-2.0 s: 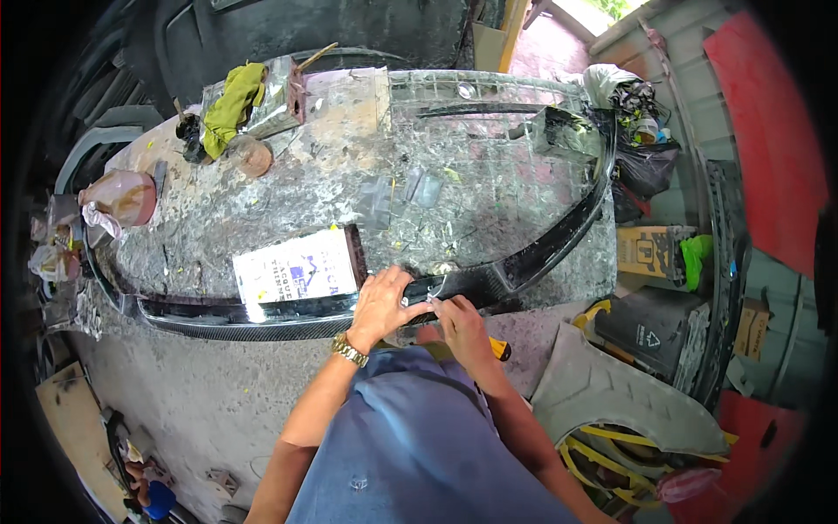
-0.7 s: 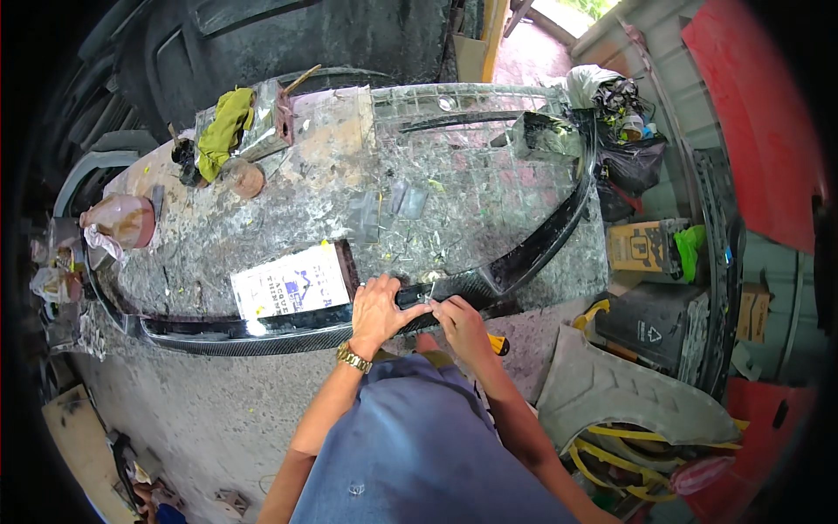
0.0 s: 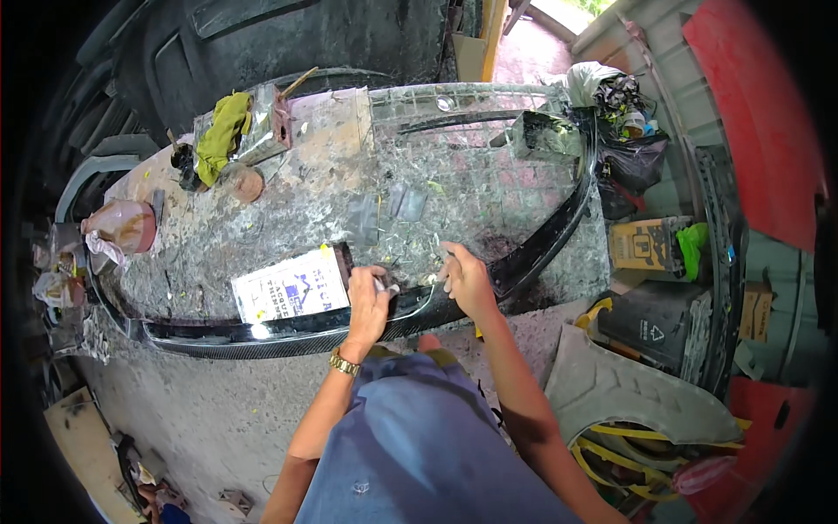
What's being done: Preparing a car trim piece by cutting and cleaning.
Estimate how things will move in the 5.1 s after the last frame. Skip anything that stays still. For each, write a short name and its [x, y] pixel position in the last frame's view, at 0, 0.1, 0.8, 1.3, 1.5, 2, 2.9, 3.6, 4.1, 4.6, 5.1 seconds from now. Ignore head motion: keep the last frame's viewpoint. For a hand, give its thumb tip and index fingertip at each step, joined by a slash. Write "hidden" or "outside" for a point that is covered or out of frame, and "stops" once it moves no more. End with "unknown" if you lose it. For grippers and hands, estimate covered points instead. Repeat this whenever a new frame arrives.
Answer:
yellow utility knife: [477, 327] [458, 311] [493, 351] [489, 357] [489, 358] [489, 362] hidden hidden hidden hidden [485, 364]
right hand: [446, 258]/[440, 246] [444, 255]/[433, 244] [436, 299]/[444, 302] [439, 299]/[445, 305] [436, 301]/[442, 306] [438, 301]/[444, 308] [434, 303]/[440, 307] [436, 305]/[441, 310] stops

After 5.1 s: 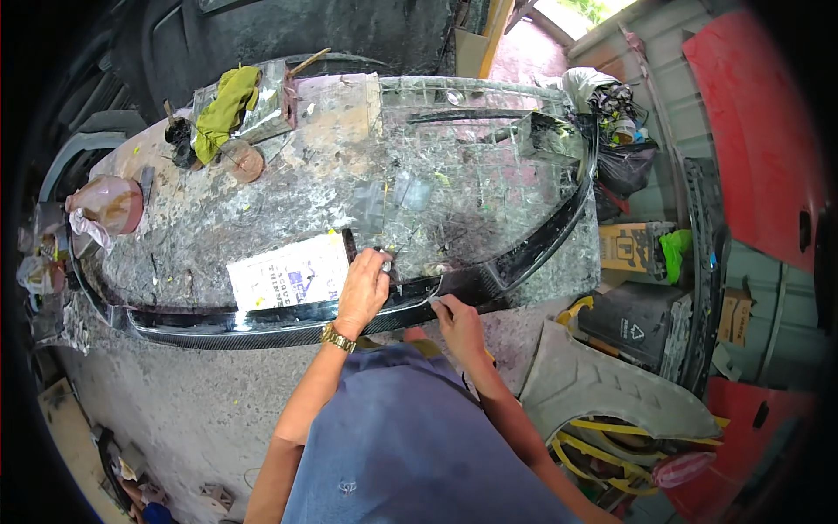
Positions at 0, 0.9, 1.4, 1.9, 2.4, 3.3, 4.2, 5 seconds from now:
yellow utility knife: [488, 354] [491, 365] [489, 331] [544, 329] [553, 309] [522, 312] [440, 361] [519, 372]
small white rag: [386, 263] [380, 267] [468, 286] [416, 305] [234, 363] [347, 311] [352, 352] [474, 269]
left hand: [382, 271]/[387, 257] [377, 278]/[379, 255] [450, 298]/[466, 281] [402, 318]/[410, 300] [244, 367]/[238, 363] [340, 334]/[347, 306] [332, 349]/[346, 337] [461, 284]/[472, 275]
right hand: [437, 299]/[442, 302] [465, 297]/[463, 302] [492, 318]/[488, 326] [532, 293]/[527, 297] [537, 278]/[532, 283] [504, 261]/[498, 269] [440, 292]/[435, 299] [528, 337]/[521, 339]

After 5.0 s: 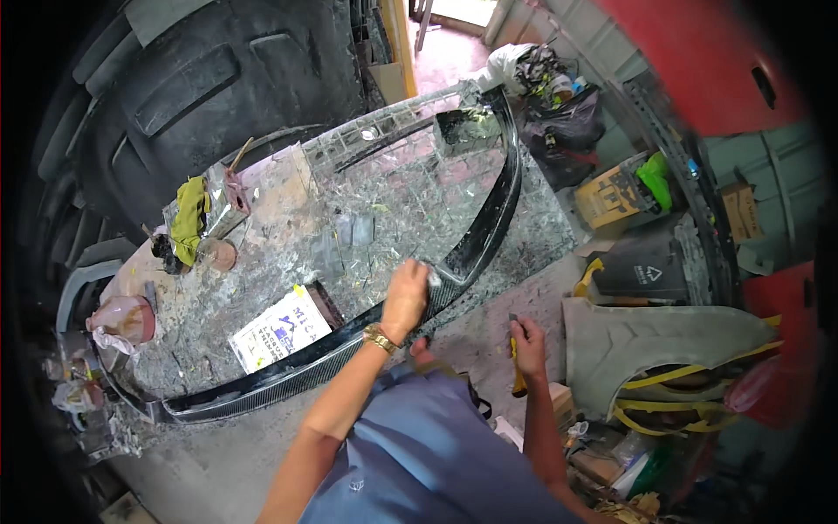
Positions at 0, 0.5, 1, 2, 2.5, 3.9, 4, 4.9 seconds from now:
yellow utility knife: [516, 356] [544, 306] [554, 302] [543, 300] [522, 202] [555, 241] stops
small white rag: [431, 275] [406, 365] [483, 250] [479, 221] [441, 250] hidden hidden hidden
left hand: [424, 293]/[431, 281] [403, 356]/[409, 349] [453, 252]/[474, 237] [462, 228]/[477, 218] [441, 244]/[432, 261] [417, 241]/[424, 267] stops
right hand: [512, 320]/[507, 324] [535, 273]/[531, 279] [549, 264]/[543, 266] [537, 268]/[531, 272] [520, 198]/[519, 203] [505, 211]/[509, 219] stops

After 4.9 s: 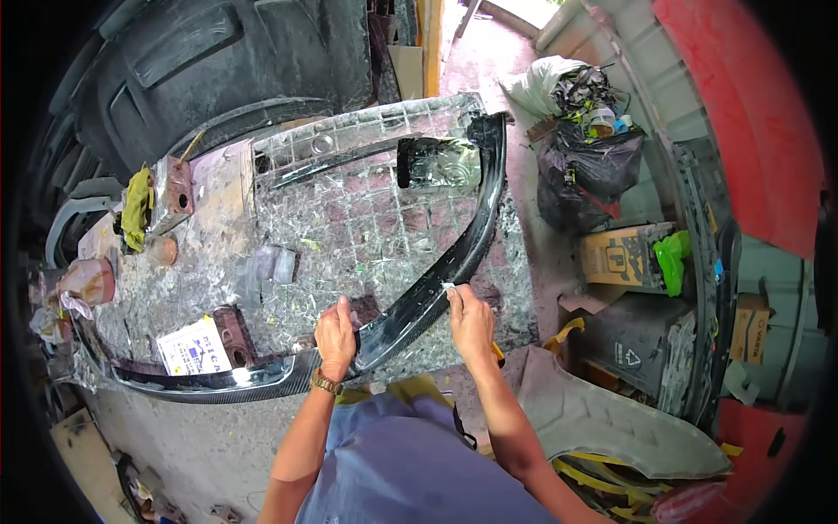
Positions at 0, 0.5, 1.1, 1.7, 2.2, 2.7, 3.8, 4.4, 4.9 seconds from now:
yellow utility knife: [495, 348] [496, 351] [486, 373] [482, 368] [471, 383] [461, 395] [403, 359] [468, 390] [541, 333]
small white rag: hidden hidden hidden hidden hidden [359, 313] [354, 310] [431, 298] [366, 343]
left hand: [341, 294]/[350, 316] [342, 294]/[349, 316] [343, 294]/[351, 317] [345, 295]/[351, 316] [347, 296]/[352, 316] [338, 297]/[349, 310] [329, 297]/[346, 305] [413, 321]/[426, 305] [372, 369]/[377, 349]
right hand: [445, 294]/[450, 302] [448, 295]/[454, 304] [439, 310]/[444, 316] [433, 316]/[438, 321] [426, 322]/[432, 327] [418, 332]/[424, 338] [398, 355]/[404, 360] [457, 362]/[454, 371] [530, 319]/[529, 324]

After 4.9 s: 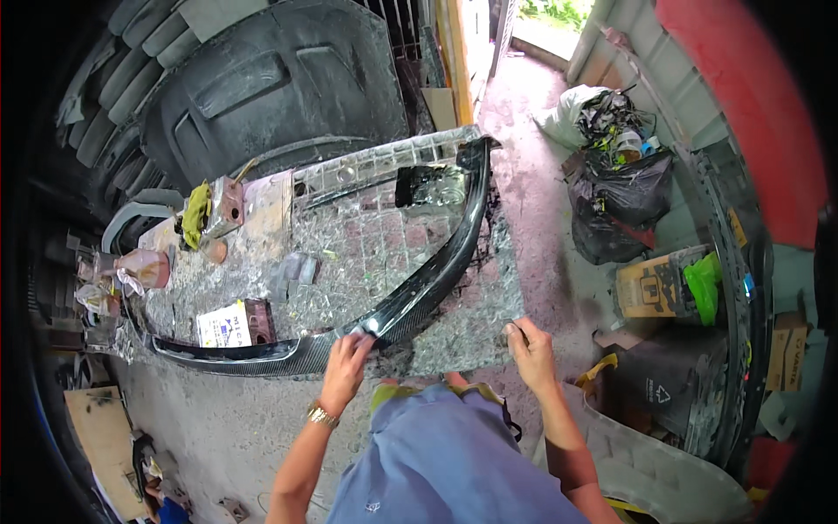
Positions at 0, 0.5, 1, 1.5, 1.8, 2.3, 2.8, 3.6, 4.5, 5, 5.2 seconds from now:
yellow utility knife: [522, 341] [561, 343] [581, 347] [545, 306] [541, 273] [536, 283] [530, 295] [520, 303] [514, 316] [508, 320] [508, 323]
small white rag: [363, 335] [401, 304] [466, 265] [384, 287] [397, 293] [404, 293] [406, 294] [407, 290] stops
left hand: [365, 360]/[372, 342] [400, 302]/[406, 291] [454, 286]/[467, 276] [374, 279]/[375, 277] [393, 289]/[390, 288] [398, 290]/[393, 289] stops
right hand: [509, 324]/[511, 331] [547, 329]/[547, 335] [581, 314]/[576, 324] [490, 258]/[494, 262] [478, 235]/[487, 239] [478, 247]/[487, 253] [473, 250]/[482, 257] [465, 262]/[473, 270] [459, 277]/[464, 280] [456, 278]/[461, 283] [455, 282]/[461, 289]

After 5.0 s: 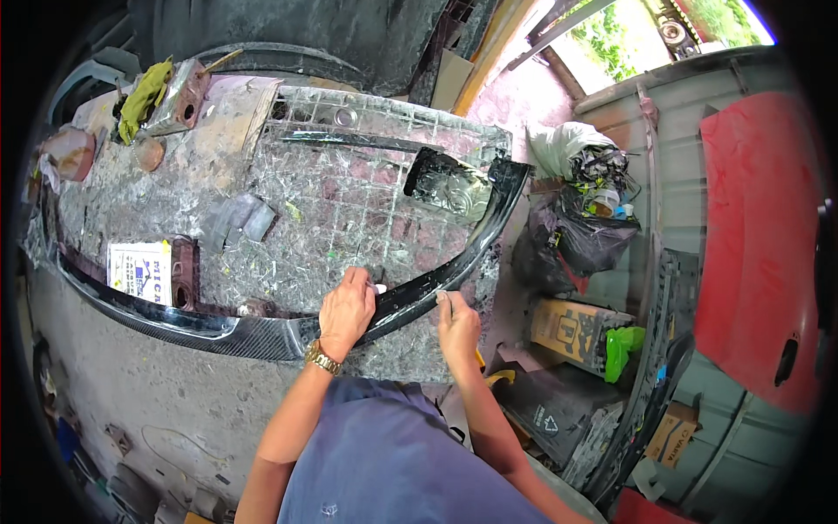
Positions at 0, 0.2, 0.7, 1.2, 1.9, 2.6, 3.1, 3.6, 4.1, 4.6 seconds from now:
yellow utility knife: [478, 358] [476, 361] [438, 303] [454, 374] [454, 374] [488, 390] [506, 375] [517, 313] [512, 325] [518, 314]
small white rag: [378, 288] [381, 289] [381, 289] [381, 291] [380, 290] [375, 328] [448, 168] [400, 277] hidden hidden
left hand: [369, 285]/[366, 281] [369, 285]/[366, 280] [370, 285]/[366, 281] [371, 285]/[366, 281] [370, 285]/[367, 280] [346, 343]/[370, 328] [422, 182]/[441, 167] [401, 273]/[382, 284] [408, 277]/[388, 290] [408, 279]/[388, 290]
right hand: [437, 297]/[437, 301] [433, 301]/[434, 307] [434, 298]/[435, 305] [418, 309]/[420, 314] [416, 311]/[418, 317] [489, 354]/[482, 360] [509, 345]/[502, 351] [479, 252]/[481, 259] [469, 267]/[472, 275] [474, 256]/[477, 264]

